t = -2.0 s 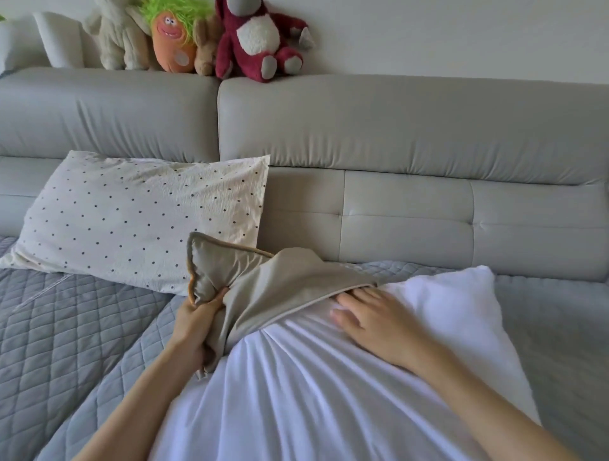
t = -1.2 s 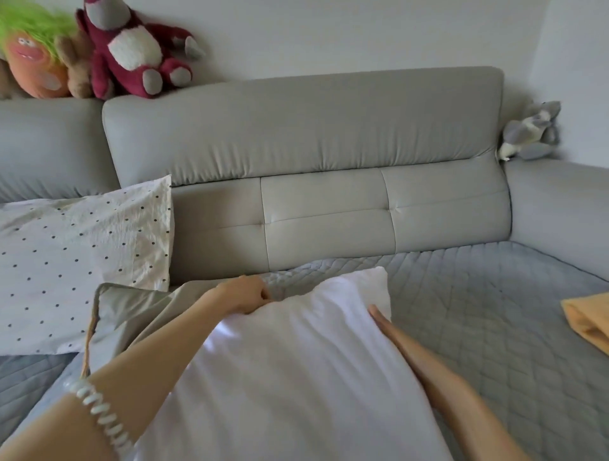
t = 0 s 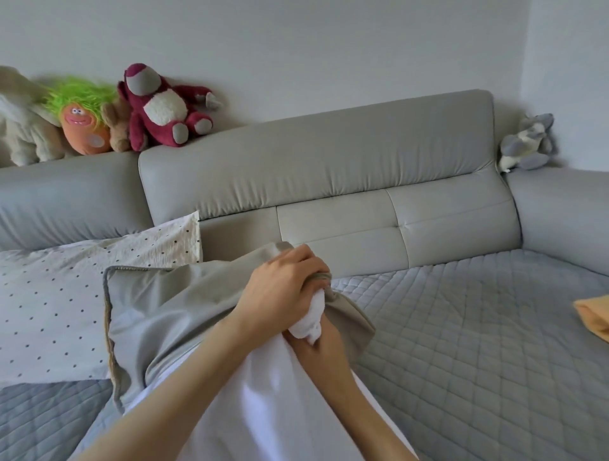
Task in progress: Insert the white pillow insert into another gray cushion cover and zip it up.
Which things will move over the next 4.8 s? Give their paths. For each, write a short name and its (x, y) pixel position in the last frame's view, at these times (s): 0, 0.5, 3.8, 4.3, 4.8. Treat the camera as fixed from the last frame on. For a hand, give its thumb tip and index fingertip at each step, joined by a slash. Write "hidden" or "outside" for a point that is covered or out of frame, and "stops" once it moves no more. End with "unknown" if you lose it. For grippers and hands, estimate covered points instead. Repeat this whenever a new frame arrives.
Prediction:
white pillow insert: (263, 403) (263, 392) hidden hidden (375, 365)
gray cushion cover with orange piping: (205, 304) (259, 289) hidden (201, 384) (204, 383)
left hand: (322, 270)/(325, 277) (234, 315)/(248, 290) (168, 339)/(161, 313) (223, 327)/(223, 317) (258, 335)/(249, 321)

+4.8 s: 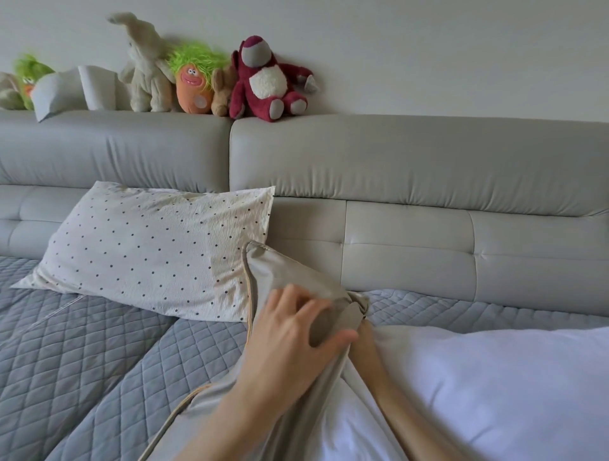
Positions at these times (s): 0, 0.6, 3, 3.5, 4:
white pillow insert: (457, 394) (455, 394) hidden hidden (426, 390)
gray cushion cover with orange piping: (276, 352) (260, 361) (285, 343) (285, 342) (265, 339)
left hand: (347, 323)/(331, 307) (323, 298)/(325, 306) (294, 280)/(284, 273) (296, 294)/(288, 294) (265, 255)/(257, 258)
right hand: (338, 295)/(330, 306) (289, 358)/(295, 360) unknown

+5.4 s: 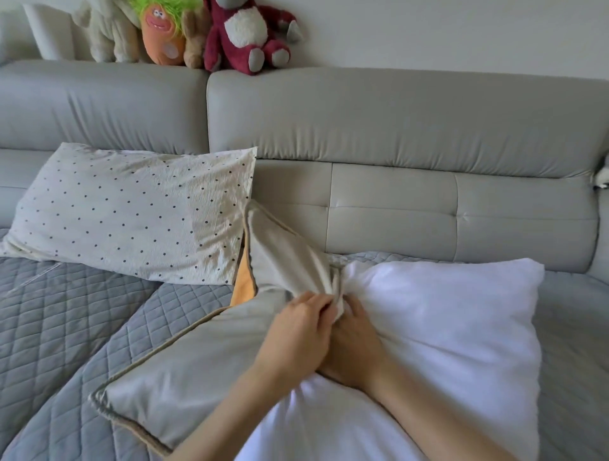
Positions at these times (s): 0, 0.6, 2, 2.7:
white pillow insert: (419, 361) (395, 388) (333, 379) (314, 338)
gray cushion cover with orange piping: (233, 333) (227, 337) (324, 256) (322, 237)
left hand: (338, 305)/(340, 304) (317, 343)/(300, 305) (307, 257)/(308, 249) (298, 234)/(314, 229)
right hand: (310, 346)/(315, 342) (363, 291)/(384, 283) (319, 287)/(322, 279) (289, 265)/(283, 247)

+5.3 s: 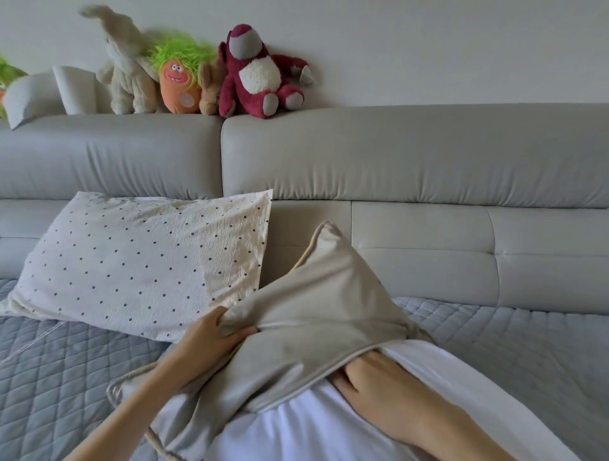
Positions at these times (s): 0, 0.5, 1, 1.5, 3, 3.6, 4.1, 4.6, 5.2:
white pillow insert: (352, 423) (388, 416) (362, 449) outside outside outside outside (344, 452) (339, 417)
gray cushion cover with orange piping: (290, 328) (279, 318) (302, 325) (293, 333) (367, 293) (398, 354) (387, 338) (427, 323) (420, 312)
left hand: (259, 324)/(236, 323) (365, 325)/(350, 301) (441, 338)/(445, 332) (388, 413)/(371, 343) (339, 314)/(350, 296) (413, 418)/(398, 344) (393, 350)/(383, 351) (392, 314)/(396, 325) (395, 292)/(411, 293)
right hand: (362, 348)/(349, 350) (411, 319)/(403, 332) (370, 372)/(357, 348) (419, 359)/(415, 355) (427, 370)/(419, 383) outside (436, 428)/(436, 420) (373, 353)/(376, 327) (352, 392)/(339, 345)

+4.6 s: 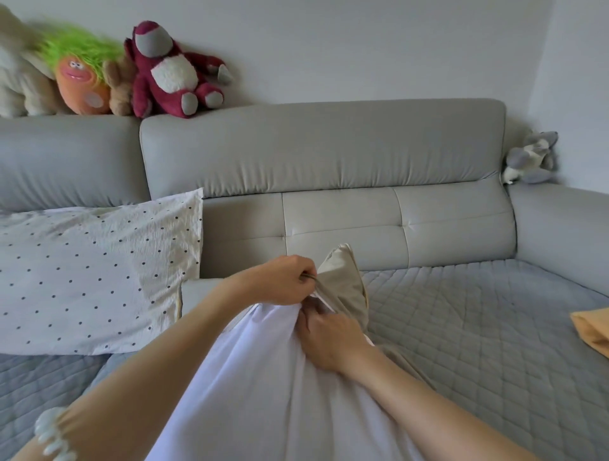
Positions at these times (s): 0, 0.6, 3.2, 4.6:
white pillow insert: (281, 394) (277, 372) hidden (282, 377)
gray cushion cover with orange piping: (333, 280) (330, 274) hidden (256, 300)
left hand: (307, 279)/(311, 286) (310, 261)/(323, 261) unknown
right hand: (296, 312)/(301, 294) (286, 350)/(273, 316) unknown

